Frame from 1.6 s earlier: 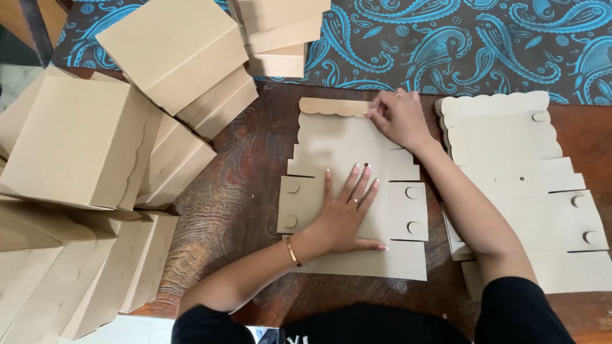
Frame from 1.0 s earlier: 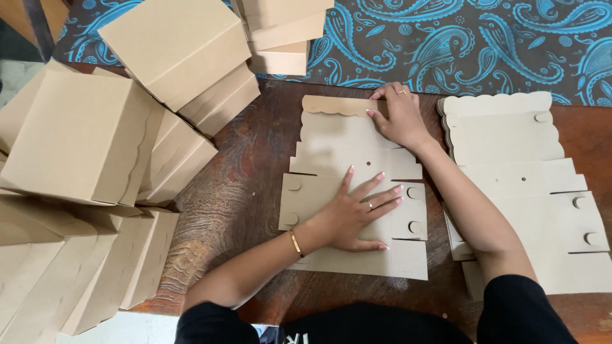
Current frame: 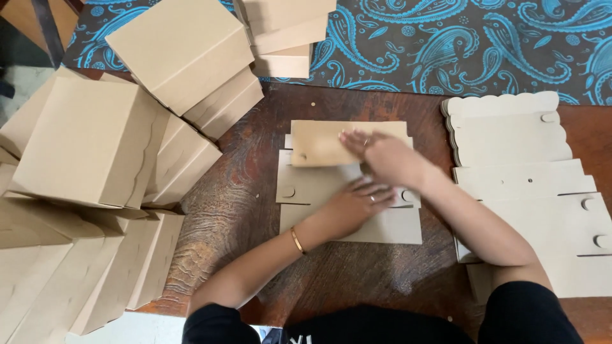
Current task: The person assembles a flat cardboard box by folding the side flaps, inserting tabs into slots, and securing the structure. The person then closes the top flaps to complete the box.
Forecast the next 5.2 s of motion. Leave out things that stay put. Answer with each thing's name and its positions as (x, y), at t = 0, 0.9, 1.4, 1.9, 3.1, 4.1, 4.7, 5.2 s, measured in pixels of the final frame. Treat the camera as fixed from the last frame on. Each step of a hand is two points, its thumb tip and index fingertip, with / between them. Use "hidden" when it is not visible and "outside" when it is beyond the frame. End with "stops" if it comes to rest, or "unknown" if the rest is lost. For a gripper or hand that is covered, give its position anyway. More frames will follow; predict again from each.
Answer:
brown cardboard box blank with scalloped edge: (349, 180) (357, 173) (356, 170) (360, 170) (349, 176) (365, 181) (360, 187) (360, 187)
left hand: (370, 213)/(391, 202) (366, 223)/(370, 216) (353, 215)/(367, 198) (368, 209)/(374, 206) (357, 182)/(355, 160) (390, 301)/(408, 302) outside (340, 331)/(326, 321)
right hand: (367, 164)/(344, 142) (370, 135)/(377, 138) (375, 131)/(381, 135) (379, 132)/(373, 131) (371, 161)/(373, 140) (390, 109)/(387, 101) (387, 106)/(390, 98) (384, 119)/(394, 101)

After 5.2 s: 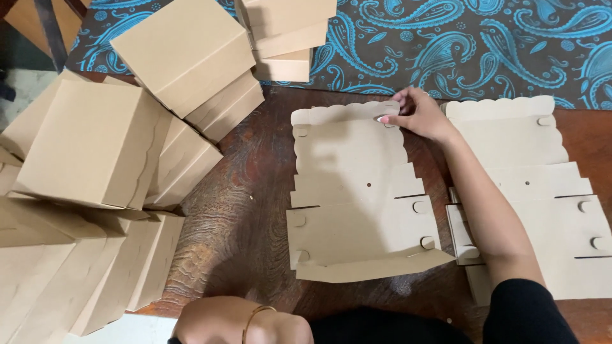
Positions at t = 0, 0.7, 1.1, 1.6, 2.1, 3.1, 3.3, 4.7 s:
brown cardboard box blank with scalloped edge: (361, 189) (367, 184) (353, 195) (350, 196) (350, 194) (346, 191) (346, 190) (373, 167)
left hand: (344, 330)/(330, 320) (375, 145)/(360, 156) (369, 113)/(370, 103) (368, 122)/(372, 93) (374, 123)/(378, 96) (375, 121)/(376, 89) (379, 124)/(375, 94) (323, 97)/(325, 67)
right hand: (385, 122)/(394, 104) (397, 99)/(420, 92) (384, 120)/(397, 101) (400, 110)/(407, 116) (388, 118)/(401, 121) (389, 115)/(395, 88) (387, 123)/(391, 93) (441, 74)/(456, 75)

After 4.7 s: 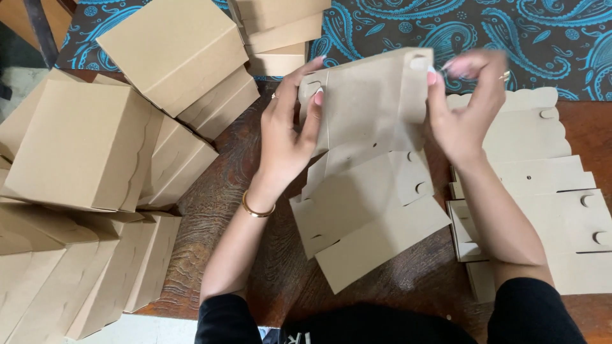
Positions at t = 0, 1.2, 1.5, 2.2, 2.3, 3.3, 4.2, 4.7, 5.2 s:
brown cardboard box blank with scalloped edge: (368, 167) (381, 192) (379, 197) (377, 198) (379, 198) (381, 188) (380, 192) (372, 173) (361, 171)
left hand: (315, 95)/(317, 64) (357, 132)/(348, 138) (374, 147)/(359, 155) (376, 148)/(358, 164) (384, 152)/(364, 168) (390, 163)/(375, 151) (384, 150)/(352, 150) (332, 111)/(325, 119) (286, 102)/(279, 111)
right hand: (439, 69)/(454, 70) (404, 131)/(441, 98) (388, 143)/(392, 146) (392, 150)/(392, 165) (395, 151)/(393, 168) (396, 147)/(391, 138) (382, 154)/(373, 130) (375, 123)/(363, 121) (393, 134)/(400, 111)

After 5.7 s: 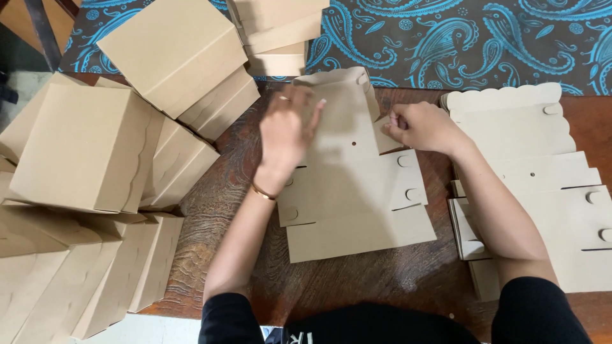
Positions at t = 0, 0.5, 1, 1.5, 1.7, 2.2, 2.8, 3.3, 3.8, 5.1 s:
brown cardboard box blank with scalloped edge: (349, 170) (343, 177) (344, 173) (339, 136) (340, 126) (328, 152) (328, 124) stops
left hand: (323, 103)/(311, 94) (355, 114)/(361, 140) (358, 139)/(355, 135) (378, 150)/(377, 146) (373, 149)/(377, 145) (375, 153)/(371, 150) (348, 115)/(348, 118) (362, 129)/(360, 105) (372, 137)/(367, 112) (397, 165)/(382, 129)
right hand: (391, 130)/(398, 129) (365, 146)/(368, 148) (390, 115)/(395, 112) (373, 137)/(374, 102) (373, 130)/(376, 111) (368, 125)/(360, 125) (399, 114)/(404, 115) (384, 107)/(386, 113) (382, 111)/(388, 121) (369, 108)/(368, 107)

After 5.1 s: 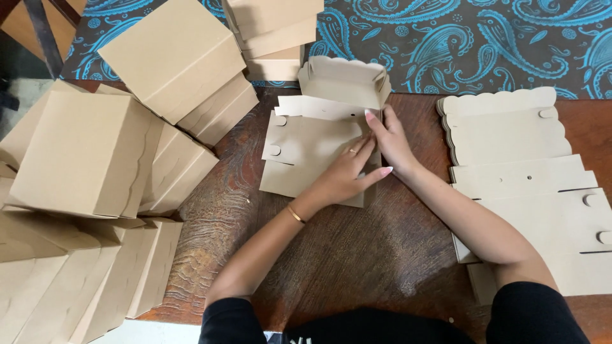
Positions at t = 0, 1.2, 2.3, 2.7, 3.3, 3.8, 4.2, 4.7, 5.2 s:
brown cardboard box blank with scalloped edge: (325, 132) (364, 120) (395, 131) (390, 134) (392, 135) (394, 135) (393, 137) (399, 129) (394, 132)
left hand: (394, 168)/(379, 133) (313, 103)/(319, 100) (343, 117)/(342, 130) (338, 118)/(344, 135) (349, 120)/(350, 137) (357, 127)/(351, 142) (358, 135)/(351, 146) (356, 130)/(347, 136) (361, 133)/(349, 139)
right hand: (366, 113)/(365, 112) (372, 106)/(377, 74) (373, 116)/(369, 119) (372, 124)/(362, 113) (367, 124)/(364, 117) (370, 124)/(374, 111) (369, 124)/(361, 144) (365, 121)/(358, 132) (358, 127)/(361, 131)

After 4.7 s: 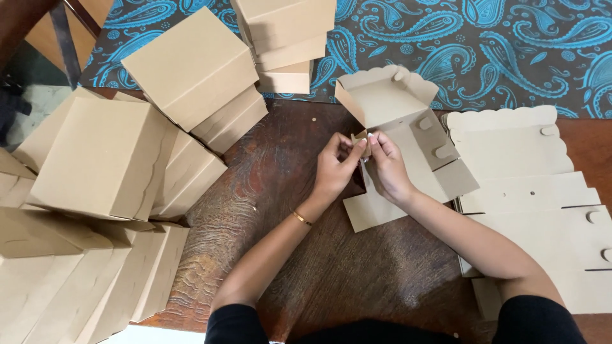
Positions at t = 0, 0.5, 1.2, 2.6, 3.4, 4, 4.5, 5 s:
brown cardboard box blank with scalloped edge: (404, 143) (399, 146) (394, 145) (367, 139) (378, 118) stops
left hand: (362, 142)/(352, 149) (366, 146)/(354, 152) (360, 150)/(348, 161) (328, 127)/(320, 144) (333, 135)/(330, 124) (334, 141)/(336, 138) (334, 137)/(335, 136) (329, 130)/(330, 128)
right hand: (371, 135)/(363, 144) (364, 140)/(366, 144) (356, 148)/(358, 140) (328, 212)/(328, 161) (344, 172)/(343, 171) (331, 179)/(347, 162) (339, 173)/(345, 169) (350, 166)/(356, 173)

